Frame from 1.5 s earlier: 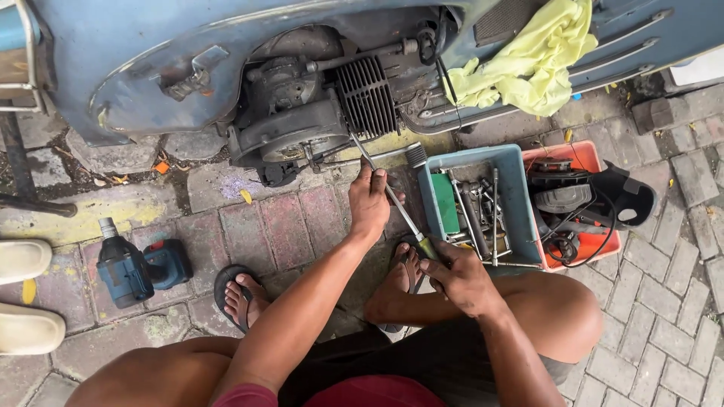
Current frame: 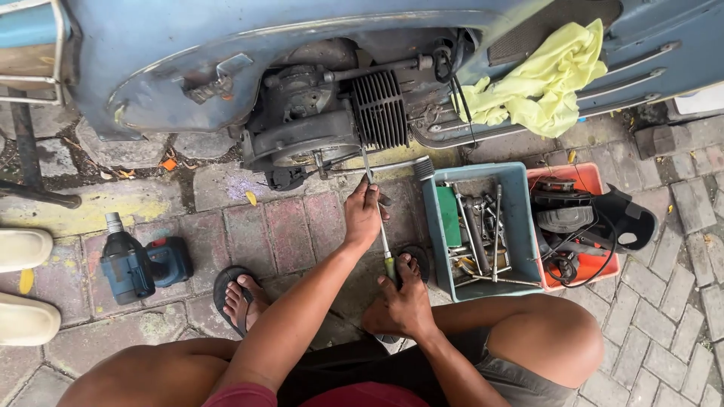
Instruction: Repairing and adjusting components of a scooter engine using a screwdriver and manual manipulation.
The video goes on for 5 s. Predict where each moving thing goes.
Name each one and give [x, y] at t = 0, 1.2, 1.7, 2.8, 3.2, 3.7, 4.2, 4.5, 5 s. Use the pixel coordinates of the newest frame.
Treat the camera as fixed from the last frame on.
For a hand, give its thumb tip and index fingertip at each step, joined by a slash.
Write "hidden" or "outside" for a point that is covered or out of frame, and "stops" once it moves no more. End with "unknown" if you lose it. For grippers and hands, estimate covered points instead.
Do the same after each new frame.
long screwdriver with green and black handle: [387, 251] [400, 255] [390, 237] [351, 241] [375, 252] [387, 251] [373, 242] [398, 235] [395, 231]
left hand: [374, 188]/[372, 177] [386, 193]/[394, 179] [372, 165]/[375, 150] [356, 161]/[361, 153] [357, 170]/[370, 177] [371, 192]/[368, 184] [367, 188]/[358, 170] [378, 189]/[372, 170] [381, 183]/[372, 170]
right hand: [385, 275]/[391, 267] [399, 312]/[409, 267] [387, 293]/[384, 271] [339, 273]/[343, 264] [367, 289]/[368, 271] [387, 285]/[386, 268] [365, 255]/[362, 257] [397, 266]/[396, 239] [386, 256]/[388, 256]

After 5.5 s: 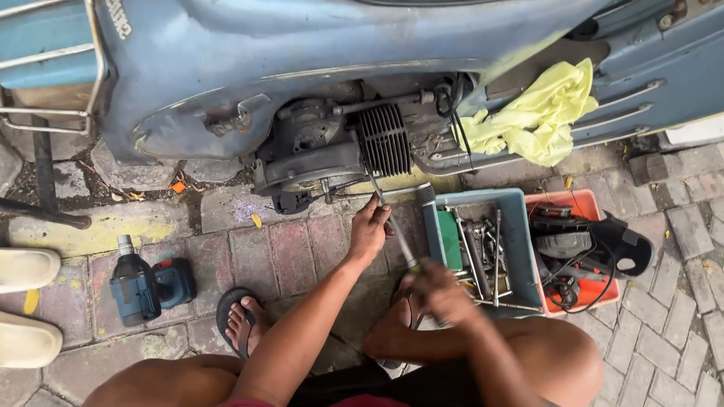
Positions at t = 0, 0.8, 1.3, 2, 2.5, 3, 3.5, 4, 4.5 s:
long screwdriver with green and black handle: [407, 254] [362, 279] [332, 295] [324, 297] [332, 300] stops
left hand: [387, 207]/[378, 194] [365, 252]/[367, 248] [334, 287]/[323, 275] [316, 285]/[310, 281] [320, 228]/[330, 234] [329, 193]/[335, 201] stops
right hand: [391, 287]/[391, 283] [414, 212]/[421, 215] [415, 203]/[429, 183] [435, 222]/[442, 203] [437, 214]/[442, 217] [405, 202]/[414, 209] [412, 194]/[418, 176] [396, 176]/[397, 164] [395, 163]/[404, 160]

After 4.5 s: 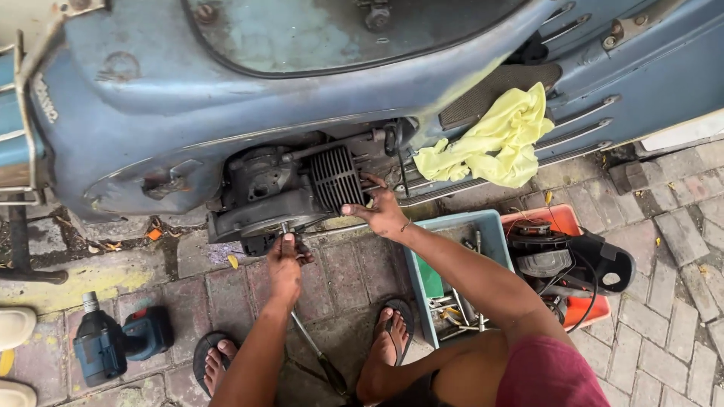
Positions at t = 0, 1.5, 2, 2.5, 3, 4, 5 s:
long screwdriver with green and black handle: [308, 337] [308, 337] [308, 337] [308, 337] [308, 337] [304, 337] [460, 257]
left hand: [289, 234]/[299, 241] [293, 234]/[308, 241] [295, 235]/[310, 242] [297, 241]/[314, 241] [329, 265]/[316, 256] [310, 325]/[299, 327] [462, 288]/[451, 292]
right hand: [344, 206]/[357, 201] [360, 178]/[362, 168] [365, 186]/[374, 153] [376, 205]/[382, 191] [385, 215]/[388, 203] [438, 250]/[449, 244] [448, 303]/[456, 306]

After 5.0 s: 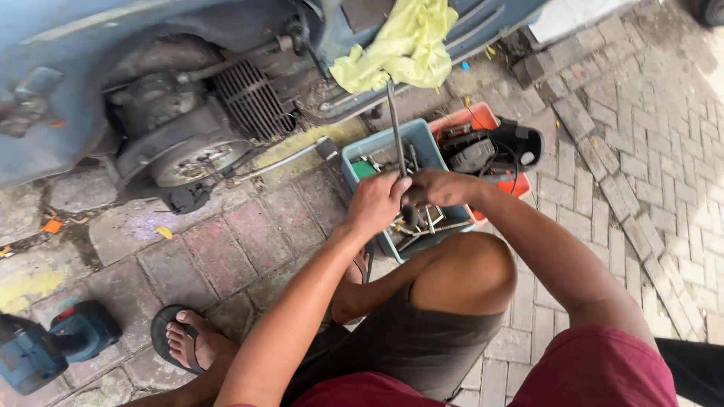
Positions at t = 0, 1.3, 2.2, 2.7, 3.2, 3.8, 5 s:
long screwdriver with green and black handle: [400, 158] [426, 186] [426, 186] [426, 186] [426, 186] [426, 186] [415, 188]
left hand: [409, 181]/[400, 190] [174, 313]/[163, 284] [203, 307]/[197, 286] [203, 305]/[198, 286] [195, 324]/[191, 300] [199, 313]/[192, 290] [218, 293]/[212, 282]
right hand: [400, 203]/[407, 205] [423, 223]/[424, 226] [422, 192]/[421, 190] [443, 194]/[437, 188] [442, 229]/[431, 225] [420, 250]/[425, 250] [407, 206]/[424, 177]

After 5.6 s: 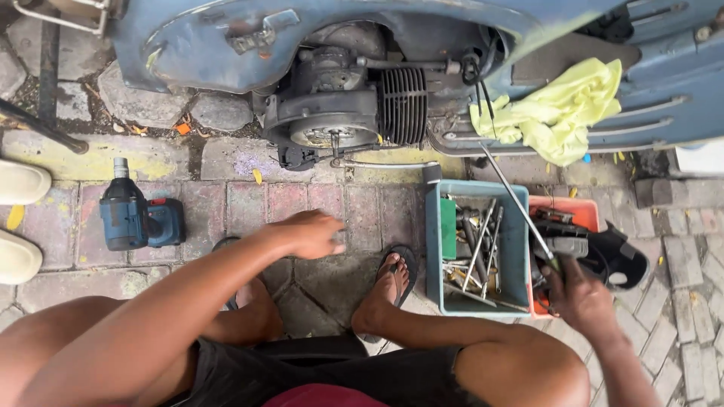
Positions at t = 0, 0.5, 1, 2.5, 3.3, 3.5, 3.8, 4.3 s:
long screwdriver with green and black handle: [536, 234] [406, 238] [388, 229] [350, 221] [389, 208] [370, 206] [339, 198] [390, 190]
left hand: [341, 249]/[344, 226] [401, 192]/[404, 200] [387, 186]/[392, 191] [368, 180]/[375, 181] [383, 163]/[393, 173] [377, 159]/[387, 166] [366, 158]/[373, 164] [384, 153]/[394, 158]
right hand: [548, 274]/[557, 257] [400, 289]/[402, 301] [379, 281]/[386, 264] [334, 264]/[330, 276] [382, 265]/[377, 255] [362, 260]/[362, 263] [321, 248]/[318, 253] [382, 255]/[379, 247]

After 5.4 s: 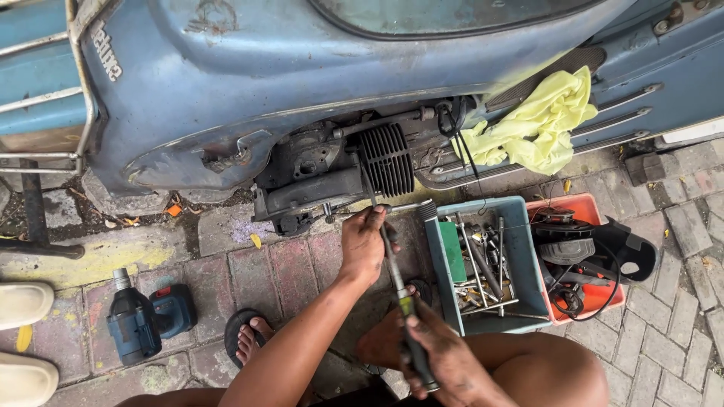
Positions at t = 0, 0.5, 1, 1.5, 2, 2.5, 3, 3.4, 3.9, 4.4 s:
long screwdriver with green and black handle: [398, 283] [364, 280] [381, 293] [391, 297] [385, 280] [397, 272] [375, 277] [372, 276] [393, 265] [395, 266]
left hand: [381, 212]/[390, 213] [367, 200]/[378, 204] [369, 212]/[378, 211] [382, 236]/[390, 238] [378, 226]/[383, 223] [384, 225]/[390, 224] [376, 221]/[372, 205] [374, 221]/[370, 205] [379, 214]/[383, 210] [380, 212]/[383, 213]
right hand: [407, 318]/[399, 321] [364, 308]/[358, 309] [378, 329]/[378, 322] [390, 327]/[387, 322] [380, 300]/[384, 291] [393, 298]/[397, 304] [365, 285]/[366, 289] [362, 284]/[360, 288] [389, 279]/[391, 284] [389, 279]/[389, 284]

